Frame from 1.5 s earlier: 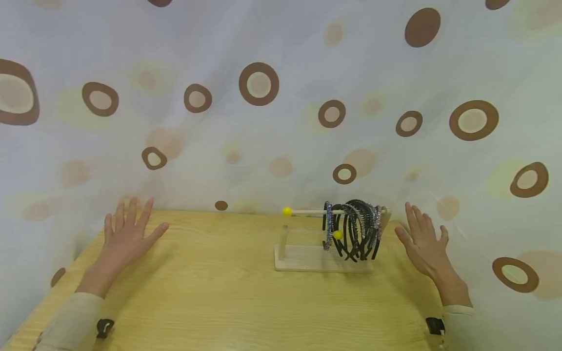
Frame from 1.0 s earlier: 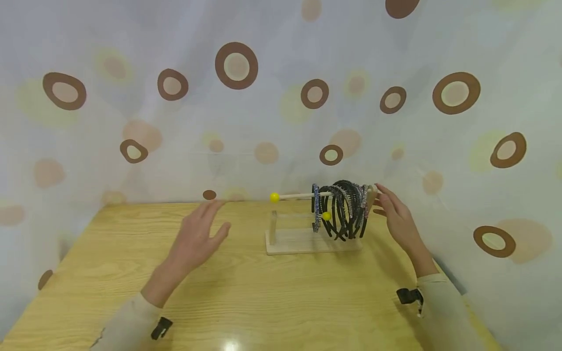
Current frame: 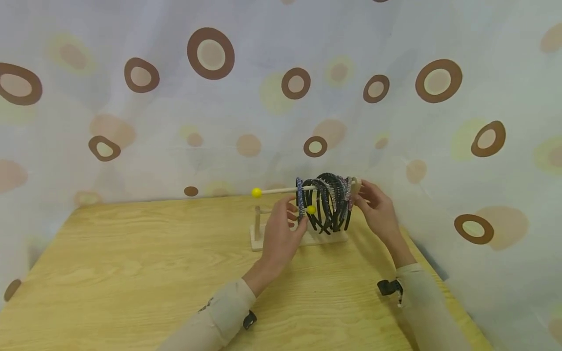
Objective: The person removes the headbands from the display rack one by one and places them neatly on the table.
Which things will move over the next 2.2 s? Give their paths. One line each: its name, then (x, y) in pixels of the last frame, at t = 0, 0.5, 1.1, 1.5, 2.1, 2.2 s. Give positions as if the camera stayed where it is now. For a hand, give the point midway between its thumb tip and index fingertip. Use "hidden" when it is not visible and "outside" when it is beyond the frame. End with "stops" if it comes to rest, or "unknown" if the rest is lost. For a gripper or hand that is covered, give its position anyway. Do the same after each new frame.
black headband with blue beads: (299, 199) (298, 195) (283, 187) (266, 182) (223, 177) hidden
left hand: (307, 205) (303, 201) (285, 184) (262, 177) (207, 175) unknown

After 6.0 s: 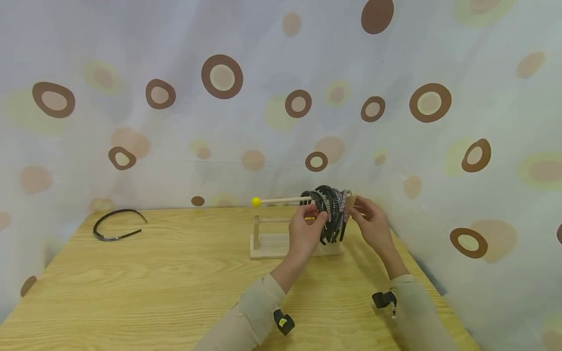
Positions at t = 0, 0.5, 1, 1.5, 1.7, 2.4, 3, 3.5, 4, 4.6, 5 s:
black toothed headband: (312, 210) (303, 198) (290, 191) (259, 185) (240, 181) (126, 222) (96, 256) (89, 256) (89, 260) stops
left hand: (327, 208) (319, 200) (295, 193) (254, 190) (231, 189) (118, 229) (86, 264) (70, 267) (90, 248) (191, 221) (273, 224)

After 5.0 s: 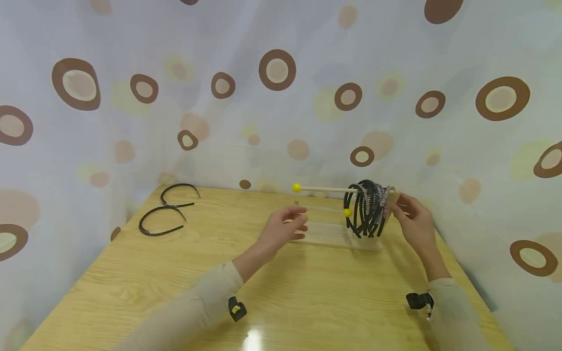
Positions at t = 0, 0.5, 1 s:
left hand: (311, 211) (356, 204) unknown

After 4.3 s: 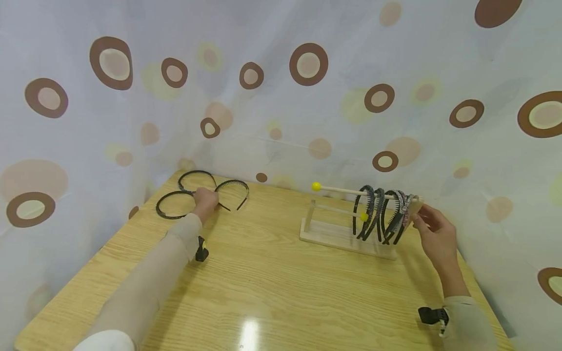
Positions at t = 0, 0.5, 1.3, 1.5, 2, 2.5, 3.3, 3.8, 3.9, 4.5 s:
black comb headband: (363, 210) (363, 210) (363, 210) (363, 210) (363, 210) (363, 203) (351, 169) (314, 159) (300, 158) (237, 194)
left hand: (224, 195) (231, 194) (294, 202) (327, 209) (365, 213) (362, 212) (347, 184) (308, 172) (295, 170) (239, 198)

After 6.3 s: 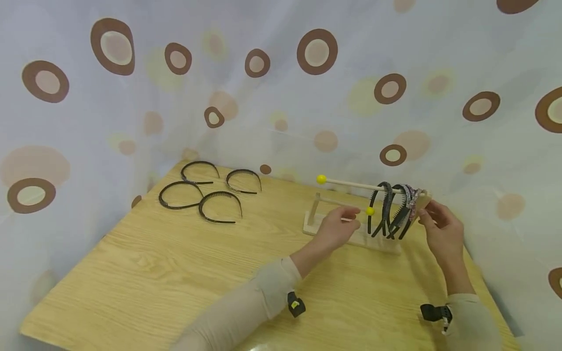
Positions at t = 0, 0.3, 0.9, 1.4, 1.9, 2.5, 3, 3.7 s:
black comb headband: (379, 208) (379, 208) (379, 201) (382, 194) (358, 159) (276, 154) (286, 187) (281, 189)
left hand: (364, 216) (382, 214) (404, 217) (387, 207) (347, 174) (273, 161) (279, 188) unknown

